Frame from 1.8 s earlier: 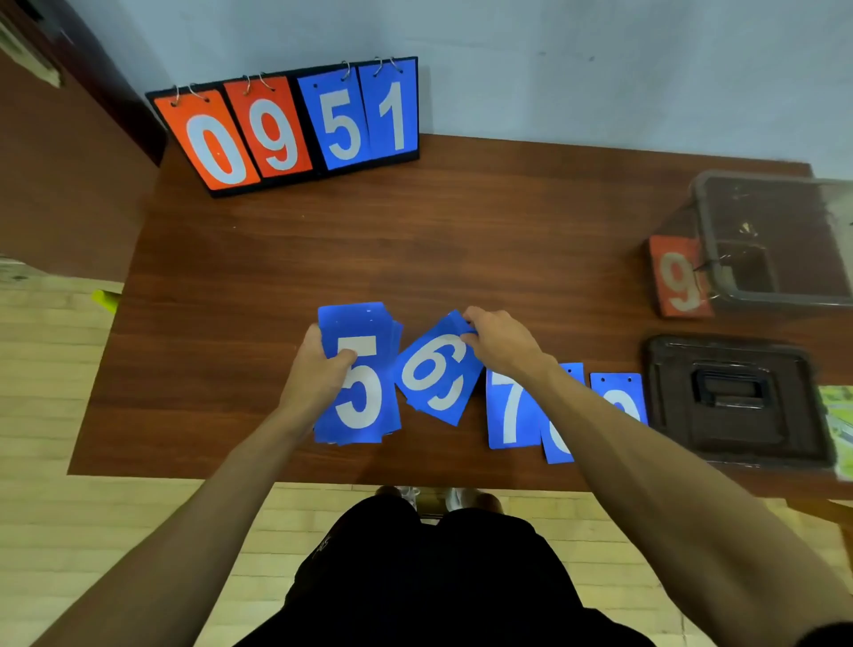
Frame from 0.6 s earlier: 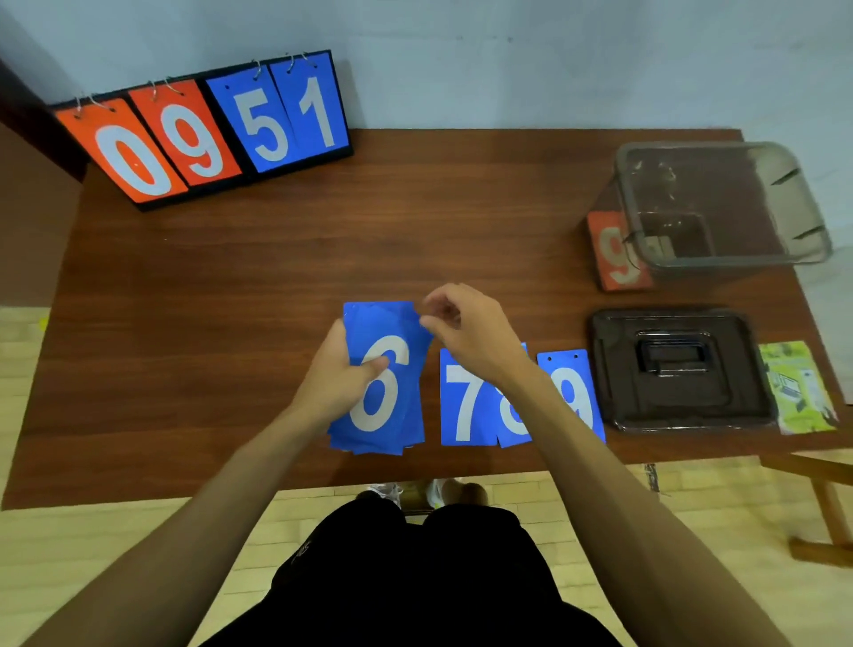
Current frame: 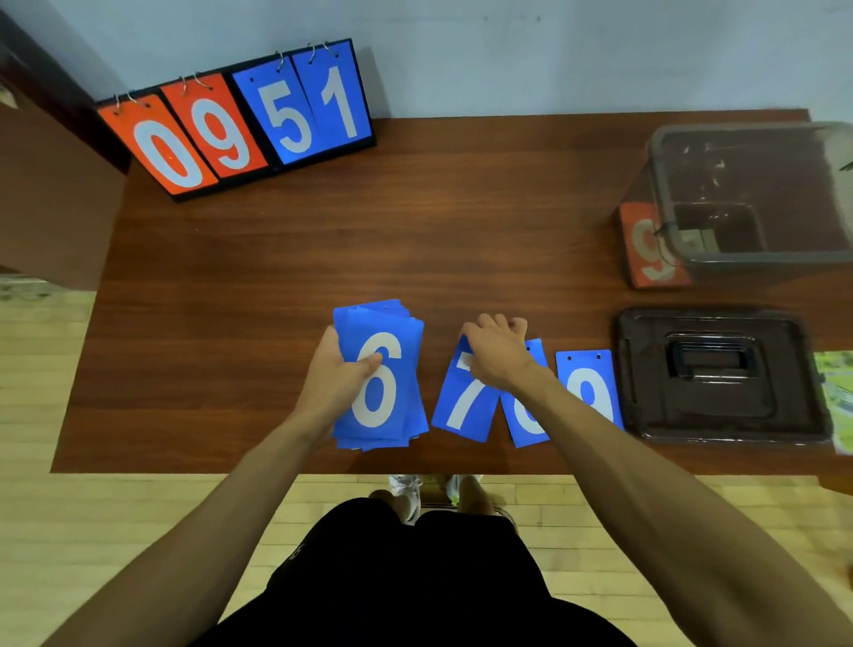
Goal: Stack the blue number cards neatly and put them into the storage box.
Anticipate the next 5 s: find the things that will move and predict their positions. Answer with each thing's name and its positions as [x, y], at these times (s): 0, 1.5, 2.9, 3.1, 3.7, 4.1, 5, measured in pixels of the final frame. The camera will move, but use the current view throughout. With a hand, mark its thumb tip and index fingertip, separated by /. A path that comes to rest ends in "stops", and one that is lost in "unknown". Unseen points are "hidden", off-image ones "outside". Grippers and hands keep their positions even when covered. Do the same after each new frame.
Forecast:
stack of blue number cards: [378, 375] [463, 349] [502, 341] [500, 346] [455, 315] [461, 312] [453, 295]
blue number 7 card: [471, 390] [456, 352] hidden hidden hidden hidden hidden
blue number 8 card: [528, 396] [528, 394] [499, 347] [497, 352] [453, 320] hidden hidden
blue number 9 card: [589, 392] [589, 392] [589, 392] [598, 401] [566, 341] [473, 320] [455, 291]
left hand: [380, 348]/[366, 328] [448, 312]/[450, 301] [496, 304]/[490, 291] [495, 310]/[484, 299] [446, 276]/[441, 270] [454, 263]/[436, 253] [436, 258]/[376, 223]
right hand: [471, 352]/[467, 335] [527, 368]/[521, 320] [570, 326]/[571, 306] [578, 381]/[575, 338] [549, 303]/[544, 295] [463, 270]/[479, 247] [474, 298]/[469, 273]

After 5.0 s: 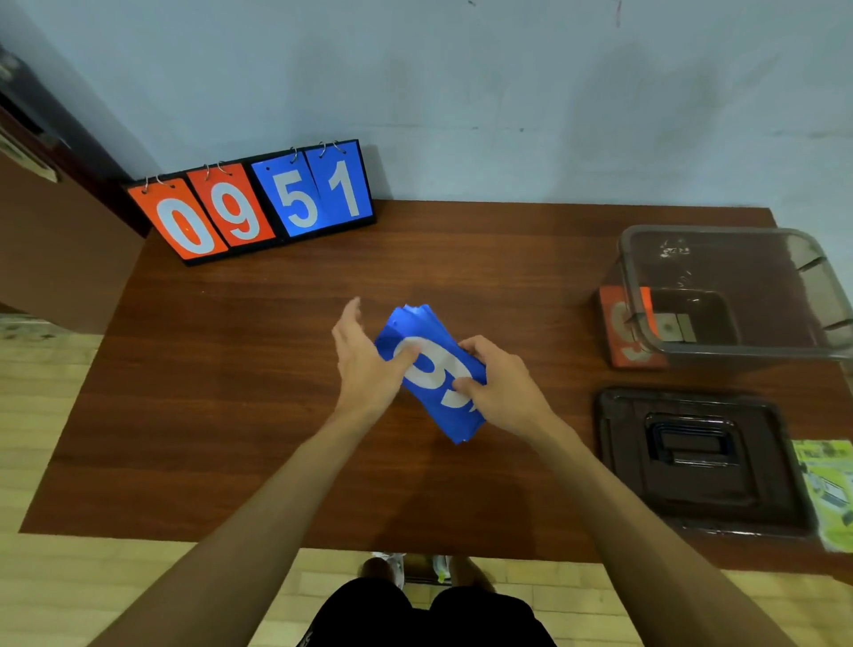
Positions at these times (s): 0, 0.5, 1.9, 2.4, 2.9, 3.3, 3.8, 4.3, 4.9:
stack of blue number cards: [435, 372] [456, 352] [495, 347] [487, 356] [468, 360] [478, 361] [471, 365] [453, 326] [665, 309]
left hand: [420, 337]/[367, 302] [428, 320]/[421, 327] [492, 326]/[471, 317] [471, 337]/[461, 313] [447, 321]/[450, 332] [459, 322]/[463, 334] [451, 350]/[449, 336] [425, 307]/[405, 294] [689, 291]/[670, 295]
right hand: [454, 377]/[451, 353] [477, 350]/[477, 338] [529, 320]/[523, 326] [503, 335]/[507, 329] [481, 354]/[479, 339] [492, 356]/[498, 352] [490, 357]/[494, 353] [475, 311]/[468, 303] [724, 298]/[712, 292]

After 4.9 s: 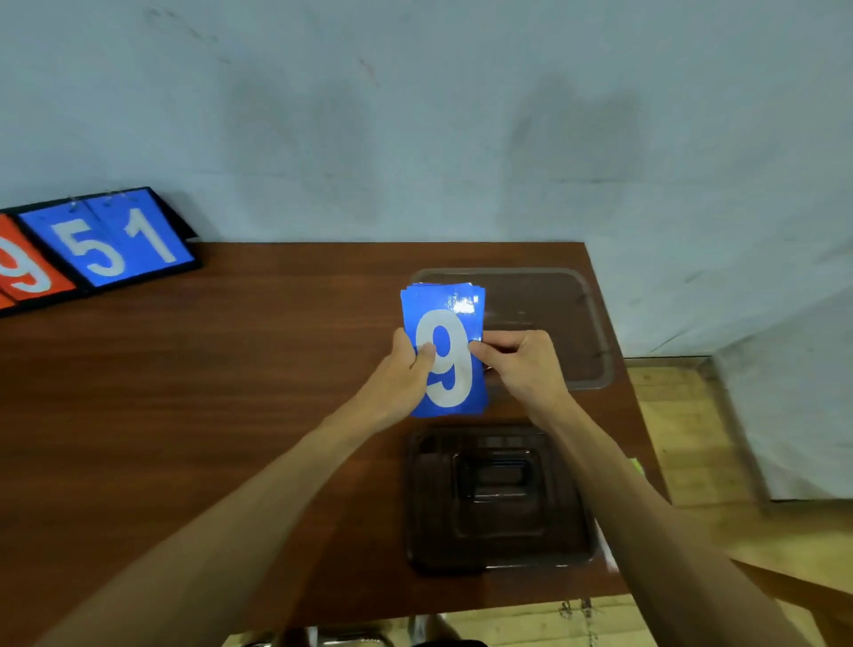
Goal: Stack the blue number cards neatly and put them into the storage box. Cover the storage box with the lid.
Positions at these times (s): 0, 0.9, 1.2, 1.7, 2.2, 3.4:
stack of blue number cards: [444, 350] [500, 359] stops
dark storage box lid with handle: [500, 496] [500, 496] [500, 496] [500, 496] [497, 493] [506, 326]
left hand: [434, 336]/[426, 340] [414, 328]/[402, 312] [420, 337]/[410, 320] [477, 477]/[481, 474] [422, 512]/[403, 499] [421, 330]/[406, 321]
right hand: [469, 341]/[467, 334] [524, 344]/[527, 345] [507, 330]/[509, 332] [575, 448]/[569, 448] [574, 503]/[585, 480] [595, 321]/[595, 324]

